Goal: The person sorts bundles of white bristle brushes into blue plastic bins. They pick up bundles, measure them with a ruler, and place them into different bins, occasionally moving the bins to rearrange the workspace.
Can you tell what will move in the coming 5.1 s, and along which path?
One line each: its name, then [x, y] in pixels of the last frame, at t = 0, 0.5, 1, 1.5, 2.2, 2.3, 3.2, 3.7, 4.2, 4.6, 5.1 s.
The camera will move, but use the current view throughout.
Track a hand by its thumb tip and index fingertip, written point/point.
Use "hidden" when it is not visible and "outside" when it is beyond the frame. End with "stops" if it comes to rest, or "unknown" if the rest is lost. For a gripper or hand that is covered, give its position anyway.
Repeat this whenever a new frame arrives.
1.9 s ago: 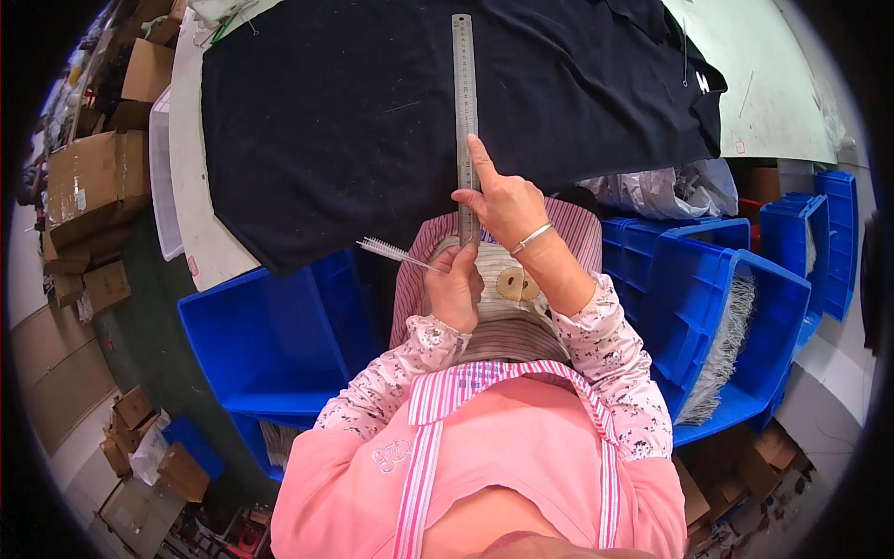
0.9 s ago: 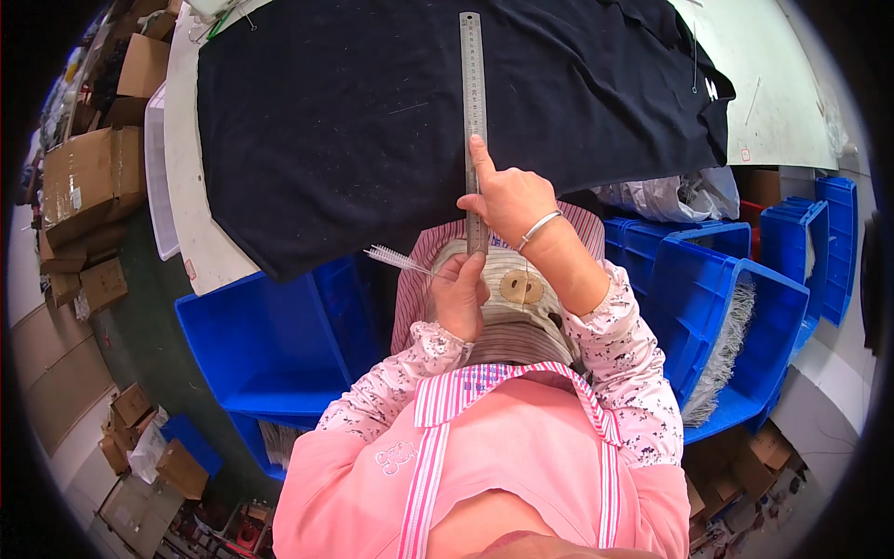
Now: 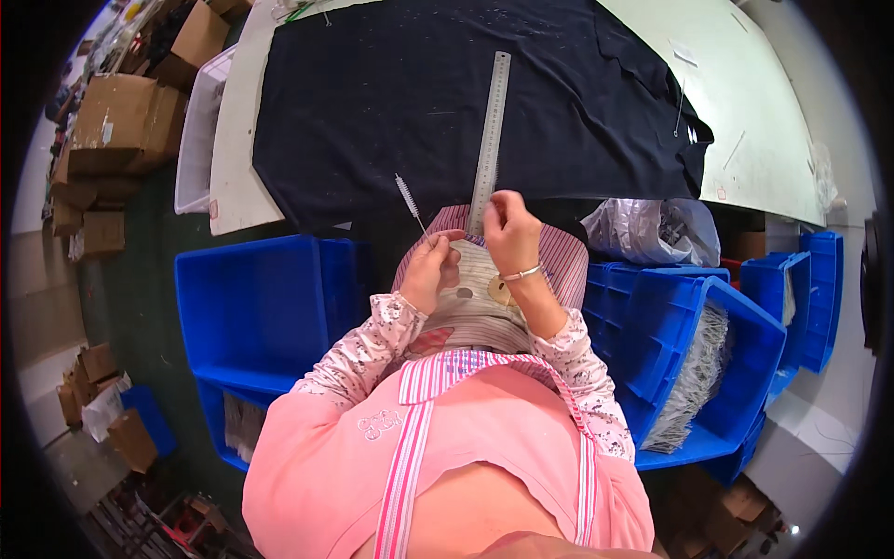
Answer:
steel ruler: [490, 144] [500, 134] [660, 97] [697, 166] [705, 157] stops
small bunch of white bristle brushes: [416, 212] [434, 199] [434, 196] [487, 200] [487, 202] [492, 202] [517, 272] [566, 277] [613, 217] [708, 284] [742, 355]
left hand: [447, 237]/[463, 236] [445, 234]/[453, 241] [446, 231]/[455, 233] [485, 242]/[493, 244] [488, 251]/[504, 246] [494, 253]/[510, 248] [521, 323]/[532, 318] [552, 300]/[552, 307] [596, 255]/[591, 259] [668, 326]/[671, 319] [716, 380]/[712, 377]
right hand: [492, 201]/[497, 197] [481, 218]/[500, 226] [622, 177]/[609, 180] [694, 190]/[686, 179] [616, 165]/[597, 160] [600, 160]/[577, 153] [548, 248]/[513, 256] [564, 282]/[546, 281] [635, 218]/[605, 223] [743, 302]/[727, 284] [764, 362]/[747, 348]

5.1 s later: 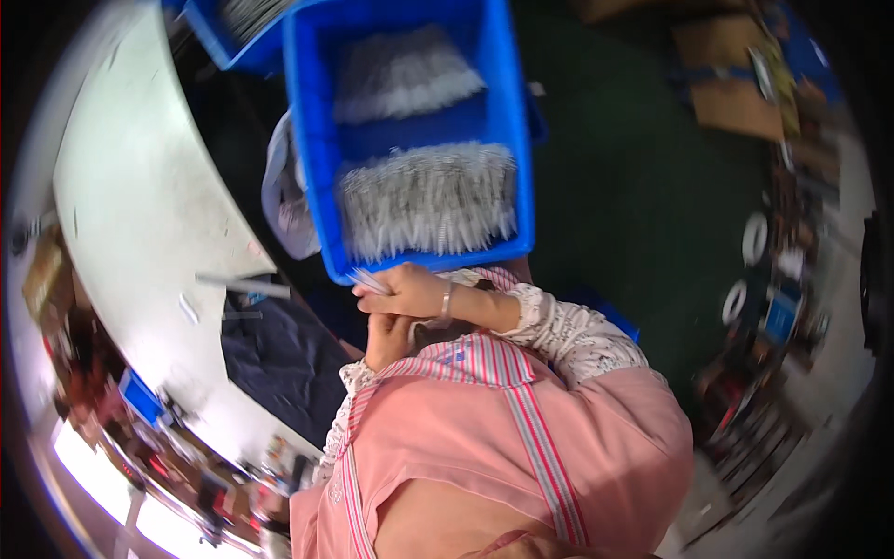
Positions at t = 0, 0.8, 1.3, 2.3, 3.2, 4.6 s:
small bunch of white bristle brushes: [374, 286] [591, 198] [719, 268] [666, 334] [619, 374] [691, 331]
blue bin of long brushes: hidden [591, 371] [591, 371] [597, 378] [601, 383] [651, 351]
left hand: [411, 305]/[411, 292] [582, 225]/[574, 222] [718, 275]/[714, 279] [662, 339]/[658, 331] [622, 374]/[623, 365] [688, 328]/[688, 325]
right hand: [366, 303]/[366, 291] [592, 242]/[578, 237] [680, 294]/[671, 286] [550, 381]/[544, 378] [547, 383]/[537, 379] [625, 348]/[619, 345]

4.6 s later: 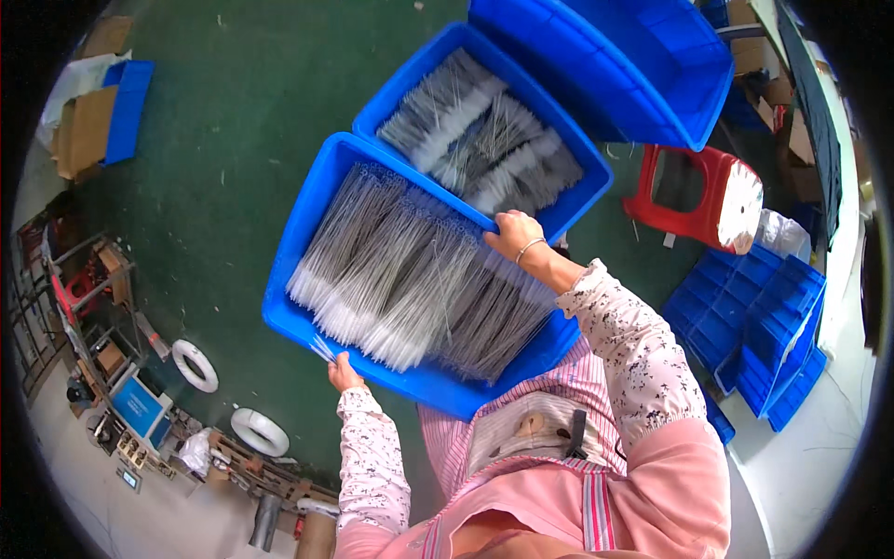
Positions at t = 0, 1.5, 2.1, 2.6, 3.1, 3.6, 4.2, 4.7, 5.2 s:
small bunch of white bristle brushes: [327, 354] [339, 307] [348, 327] [426, 282] [511, 185] [649, 200] [676, 360] [577, 310] [593, 324]
small bunch of white bristle brushes: hidden hidden hidden [540, 169] [563, 174] [673, 199] [697, 344] [631, 255] [549, 174]
blue bin of long brushes: [419, 277] [410, 256] stops
left hand: [342, 351]/[340, 350] [352, 307]/[351, 314] [357, 325]/[362, 334] [438, 289]/[443, 284] [522, 201]/[528, 195] [659, 222]/[651, 222] [667, 387]/[671, 385] [594, 332]/[594, 328] [599, 331]/[595, 335]
right hand: [488, 236]/[501, 230] [467, 243]/[478, 240] [534, 181]/[539, 184] [537, 177]/[542, 174] [570, 164]/[563, 163] [671, 199]/[667, 207] [687, 357]/[683, 356] [627, 268]/[625, 272] [553, 189]/[554, 188]

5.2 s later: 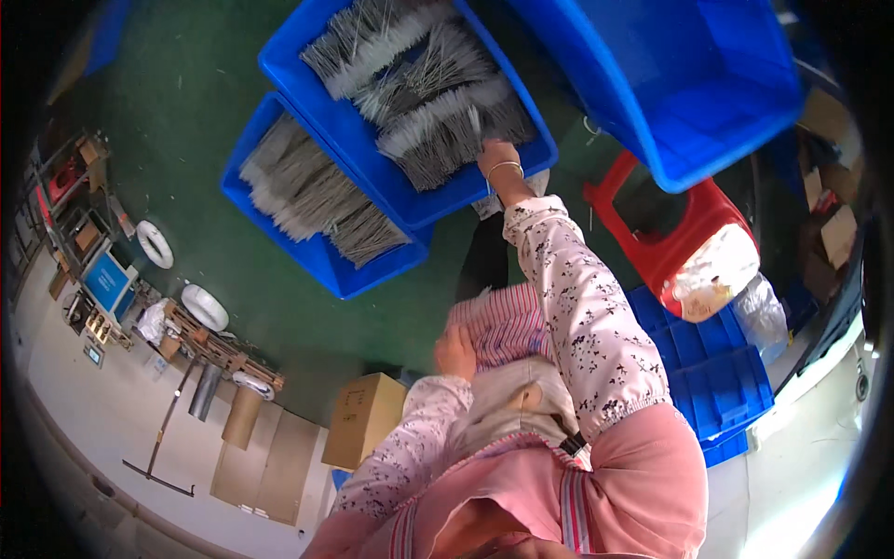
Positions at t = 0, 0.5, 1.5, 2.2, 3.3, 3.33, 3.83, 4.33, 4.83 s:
small bunch of white bristle brushes: [460, 319] [456, 309] outside [306, 175] [315, 226] [317, 225] [327, 223] [340, 216] [349, 211]
empty blue plastic bin: [677, 73] [677, 73] outside [494, 1] [444, 113] [448, 114] [469, 113] [466, 114] [453, 113]
left hand: [461, 330]/[459, 330] [451, 328]/[447, 325] outside/[521, 5] [332, 165]/[312, 175] [327, 232]/[333, 240] [329, 234]/[336, 241] [338, 238]/[337, 241] [355, 235]/[345, 240] [353, 232]/[343, 239]
right hand: [482, 151]/[487, 149] [474, 144]/[483, 141] [761, 32]/[771, 31] [668, 77]/[694, 115] [583, 99]/[604, 129] [586, 99]/[607, 129] [608, 112]/[621, 141] [594, 133]/[614, 148] [586, 134]/[608, 143]

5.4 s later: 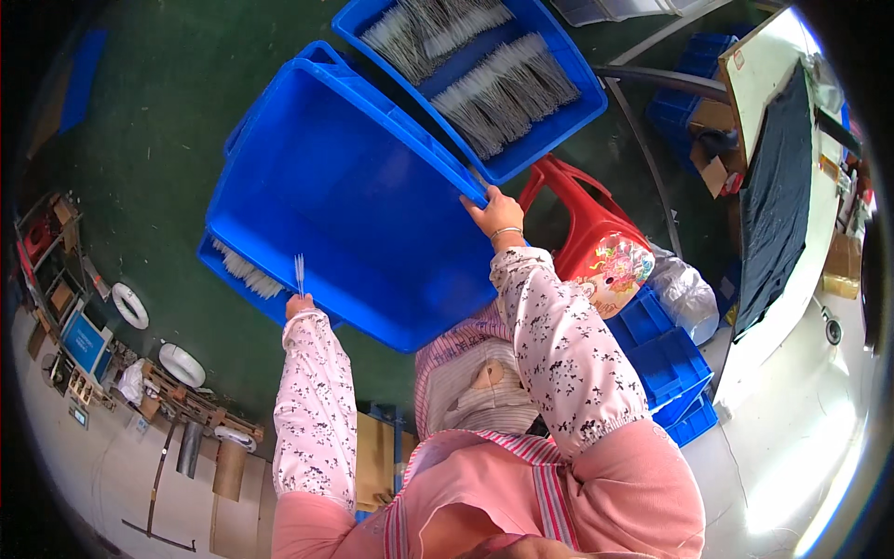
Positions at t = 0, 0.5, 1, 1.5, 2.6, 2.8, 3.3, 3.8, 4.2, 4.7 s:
small bunch of white bristle brushes: [300, 277] [302, 276] [302, 279] [295, 282] [246, 266] [246, 253] [335, 251] [466, 359] [637, 399] [655, 422]
empty blue plastic bin: [356, 203] [358, 201] [352, 207] [355, 202] [309, 204] [310, 184] [334, 188] stops
left hand: [308, 295]/[304, 300] [311, 293]/[307, 298] [311, 292]/[305, 297] [305, 294]/[298, 296] [262, 273]/[257, 276] [259, 264]/[254, 267] [340, 270]/[350, 273] [455, 382]/[457, 386] [509, 380]/[506, 374] [580, 365]/[575, 359]
right hand: [464, 200]/[489, 201] [467, 197]/[492, 196] [465, 197]/[489, 200] [459, 202]/[477, 197] [417, 188]/[434, 187] [416, 185]/[435, 180] [424, 247]/[431, 245] [456, 362]/[451, 363] [636, 399]/[630, 396] [645, 425]/[648, 424]

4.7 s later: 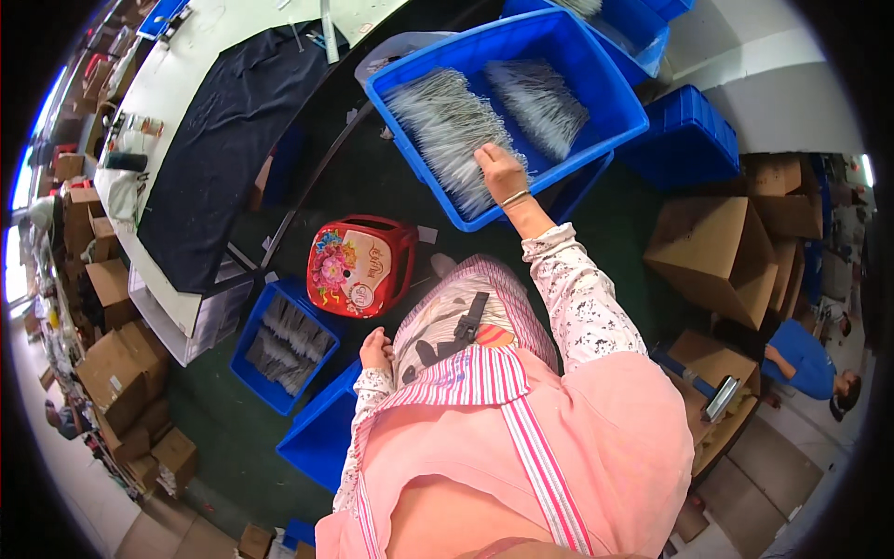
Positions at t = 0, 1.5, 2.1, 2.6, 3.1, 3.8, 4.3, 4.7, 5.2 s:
left hand: [379, 331]/[383, 329] [378, 368]/[382, 370] [397, 369]/[403, 372] [397, 371]/[404, 371] [396, 373]/[407, 380] [466, 323]/[463, 326] [468, 239]/[456, 240] [520, 279]/[505, 295] [622, 296]/[613, 306]
right hand: [484, 160]/[481, 156] [469, 269]/[475, 265] [482, 260]/[485, 257] [493, 262]/[499, 259] [506, 300]/[509, 299] [617, 284]/[620, 290] [663, 190]/[662, 198] [622, 33]/[622, 34] [569, 0]/[567, 0]

